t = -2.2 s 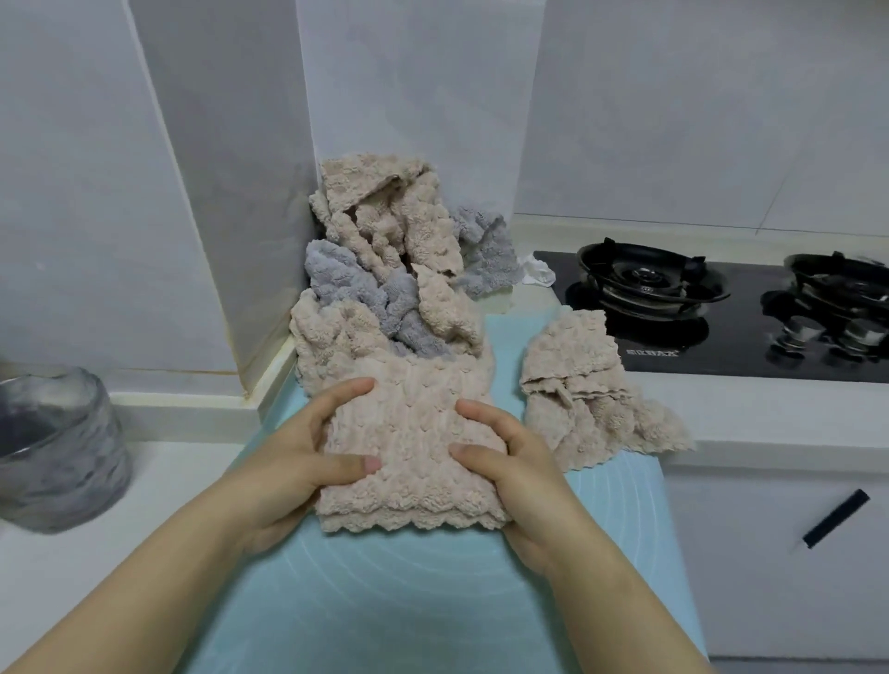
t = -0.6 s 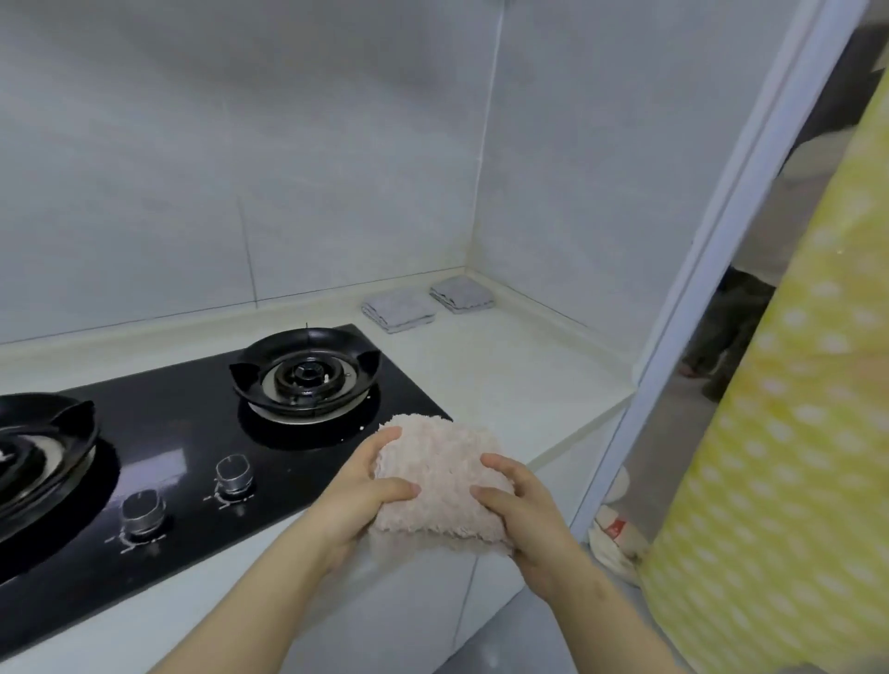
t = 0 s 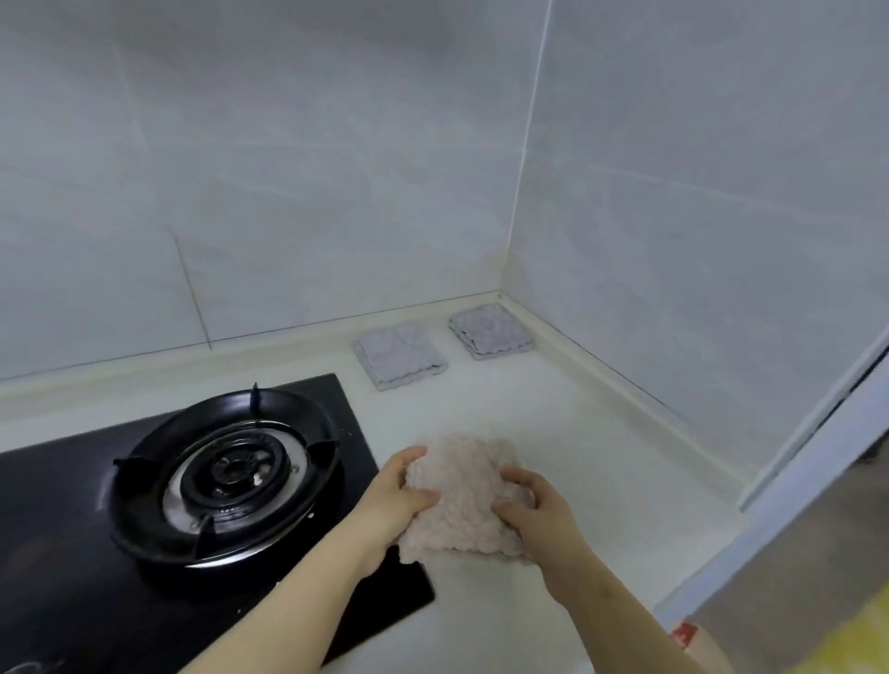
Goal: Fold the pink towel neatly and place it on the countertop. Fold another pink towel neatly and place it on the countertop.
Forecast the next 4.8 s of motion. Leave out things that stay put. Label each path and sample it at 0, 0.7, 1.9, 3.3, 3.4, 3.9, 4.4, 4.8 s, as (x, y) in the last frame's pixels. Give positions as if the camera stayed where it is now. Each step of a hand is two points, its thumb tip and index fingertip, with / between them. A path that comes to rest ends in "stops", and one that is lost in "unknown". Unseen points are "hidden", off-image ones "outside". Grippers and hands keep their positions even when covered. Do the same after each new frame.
pink towel: (465, 497) (539, 386) (563, 365) hidden hidden hidden hidden hidden
left hand: (439, 491)/(433, 444) (514, 395)/(504, 373) (460, 400)/(458, 390) unknown
right hand: (498, 501)/(499, 471) (547, 401)/(539, 380) (495, 393)/(475, 382) unknown

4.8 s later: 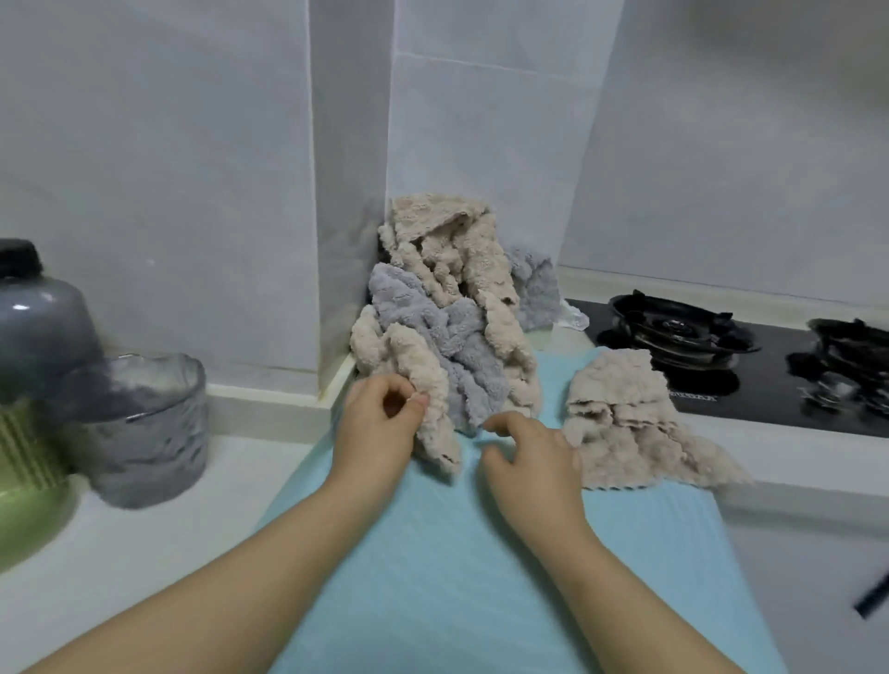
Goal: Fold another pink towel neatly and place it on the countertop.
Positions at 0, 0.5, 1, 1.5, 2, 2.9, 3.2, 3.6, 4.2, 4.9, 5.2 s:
pink towel: (410, 378) (388, 396) (441, 417) (458, 449) (473, 441) (473, 539) (471, 535) (472, 524) (474, 521) (477, 516) (479, 506)
left hand: (424, 392)/(419, 398) (389, 416)/(383, 423) (402, 424)/(417, 368) (429, 489)/(419, 464) (420, 446)/(418, 410) (420, 491)/(405, 476) (413, 447)/(405, 401) (428, 475)/(432, 422) (407, 458)/(412, 436) (371, 426)/(392, 417) (376, 425)/(397, 414)
right hand: (497, 441)/(480, 413) (406, 459)/(417, 415) (481, 442)/(486, 462) (492, 439)/(500, 419) (560, 428)/(531, 410) (510, 466)/(534, 375) (527, 439)/(527, 426) (540, 439)/(570, 368) (570, 473)/(565, 441) (575, 455)/(546, 431) (604, 466)/(580, 432)

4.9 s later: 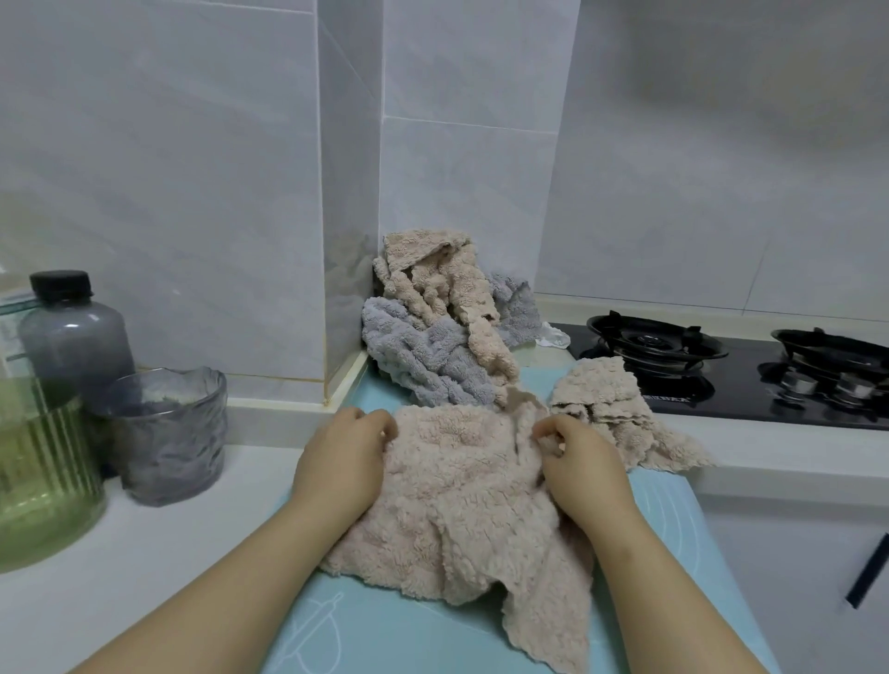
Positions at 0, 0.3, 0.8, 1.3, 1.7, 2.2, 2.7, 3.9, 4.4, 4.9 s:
pink towel: (472, 507) (473, 499) (468, 500) (463, 495) (466, 498) (475, 498) (499, 568) (480, 511) (478, 509) (478, 493)
left hand: (372, 427)/(390, 421) (377, 426)/(395, 418) (417, 482)/(407, 492) (399, 555)/(396, 492) (369, 536)/(375, 526) (336, 539)/(341, 535) (335, 616)/(360, 543) (374, 426)/(379, 430) (381, 418)/(382, 421) (375, 415)/(372, 410)
right hand: (557, 444)/(530, 426) (584, 454)/(561, 427) (553, 507)/(561, 507) (515, 623)/(506, 566) (570, 562)/(557, 542) (619, 514)/(619, 530) (666, 515)/(653, 510) (600, 466)/(607, 478) (590, 464)/(586, 467) (602, 439)/(603, 452)

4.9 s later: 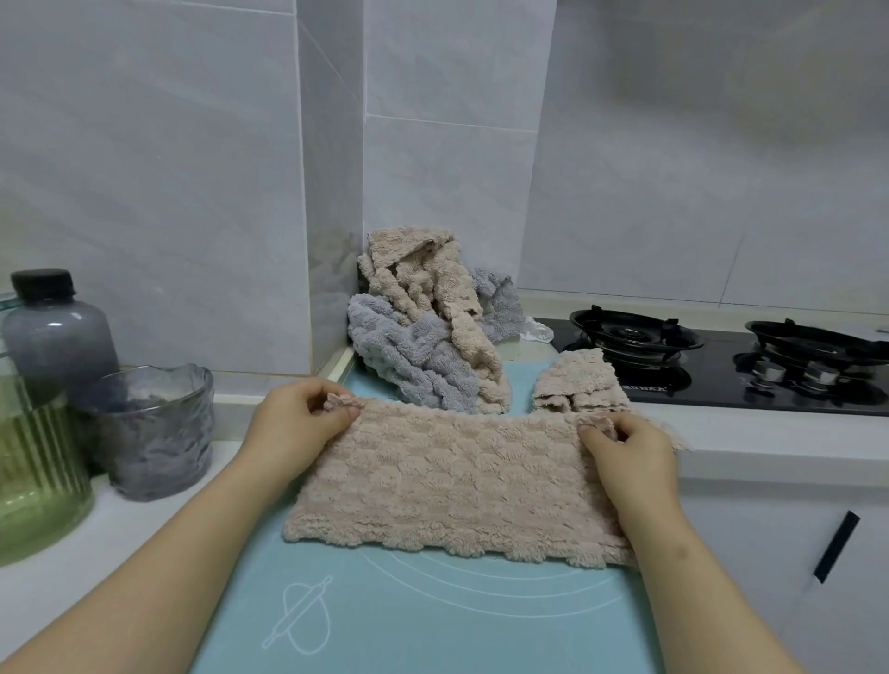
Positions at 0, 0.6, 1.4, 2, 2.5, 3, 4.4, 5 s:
pink towel: (463, 481) (468, 464) (481, 493) (483, 492) (479, 495) (492, 499) (389, 481) (393, 490)
left hand: (362, 409)/(358, 404) (353, 386)/(353, 374) (395, 427)/(370, 383) (384, 454)/(389, 437) (384, 471)/(378, 408) (450, 500)/(459, 446) (367, 410)/(367, 409) (370, 451)/(363, 412)
right hand: (580, 426)/(581, 438) (596, 392)/(615, 367) (584, 431)/(614, 414) (596, 464)/(592, 419) (598, 473)/(604, 432) (591, 463)/(593, 426) (454, 409)/(456, 400) (427, 469)/(419, 440)

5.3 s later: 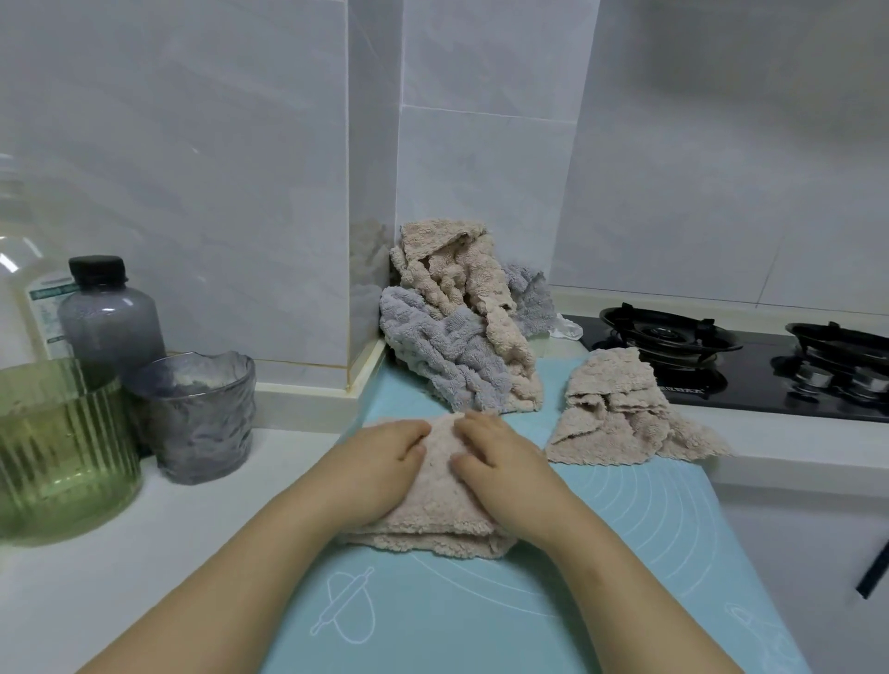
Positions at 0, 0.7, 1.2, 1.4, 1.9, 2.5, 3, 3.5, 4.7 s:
pink towel: (436, 489) (439, 492) (435, 494) (440, 490) (447, 481) (451, 434) (444, 444) (440, 459) outside
left hand: (426, 434)/(437, 417) (431, 458)/(427, 429) (436, 460)/(425, 424) (427, 465)/(407, 414) (430, 456)/(410, 417) (429, 415)/(425, 403) (413, 415)/(400, 347) (423, 440)/(427, 405) outside
right hand: (451, 445)/(445, 417) (448, 455)/(453, 425) (435, 470)/(449, 425) (450, 447)/(495, 408) (448, 442)/(494, 405) (467, 423)/(478, 368) (475, 413)/(493, 356) (472, 431)/(470, 402) outside

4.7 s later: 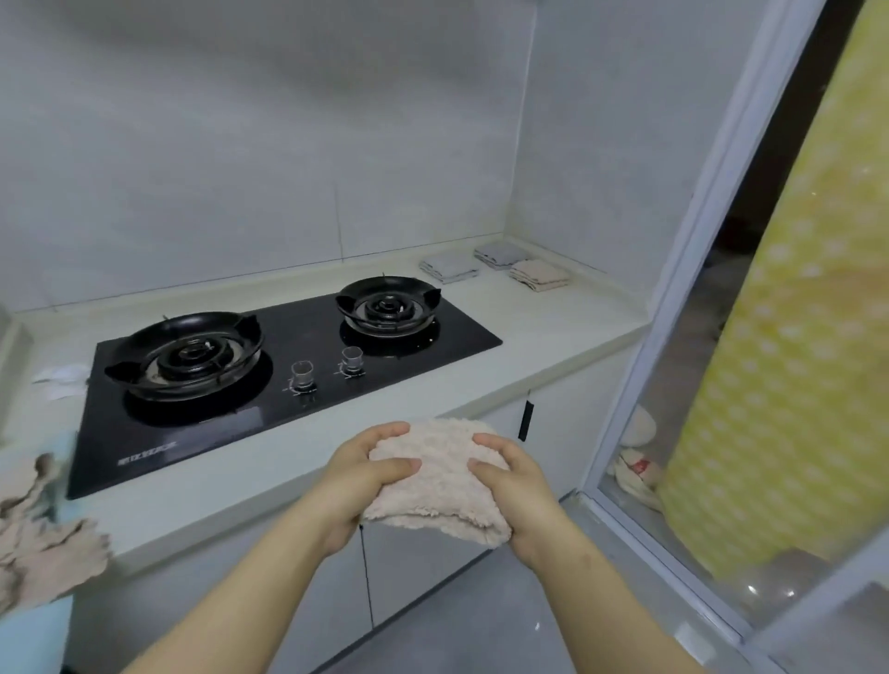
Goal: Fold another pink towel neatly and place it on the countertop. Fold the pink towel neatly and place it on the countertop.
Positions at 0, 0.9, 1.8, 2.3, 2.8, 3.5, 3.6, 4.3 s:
pink towel: (438, 479) (532, 307) (512, 300) (490, 289) (485, 286) (491, 284) (491, 284) hidden
left hand: (417, 468)/(415, 430) (519, 310)/(517, 296) (529, 307)/(517, 296) (507, 296)/(498, 283) (504, 291)/(495, 282) (476, 285)/(472, 280) (461, 298)/(457, 292) outside/(255, 669)
right hand: (466, 463)/(464, 439) (551, 305)/(545, 292) (550, 294)/(541, 292) (538, 282)/(527, 271) (537, 285)/(526, 276) (499, 282)/(486, 279) (484, 293)/(471, 292) (324, 573)/(301, 590)

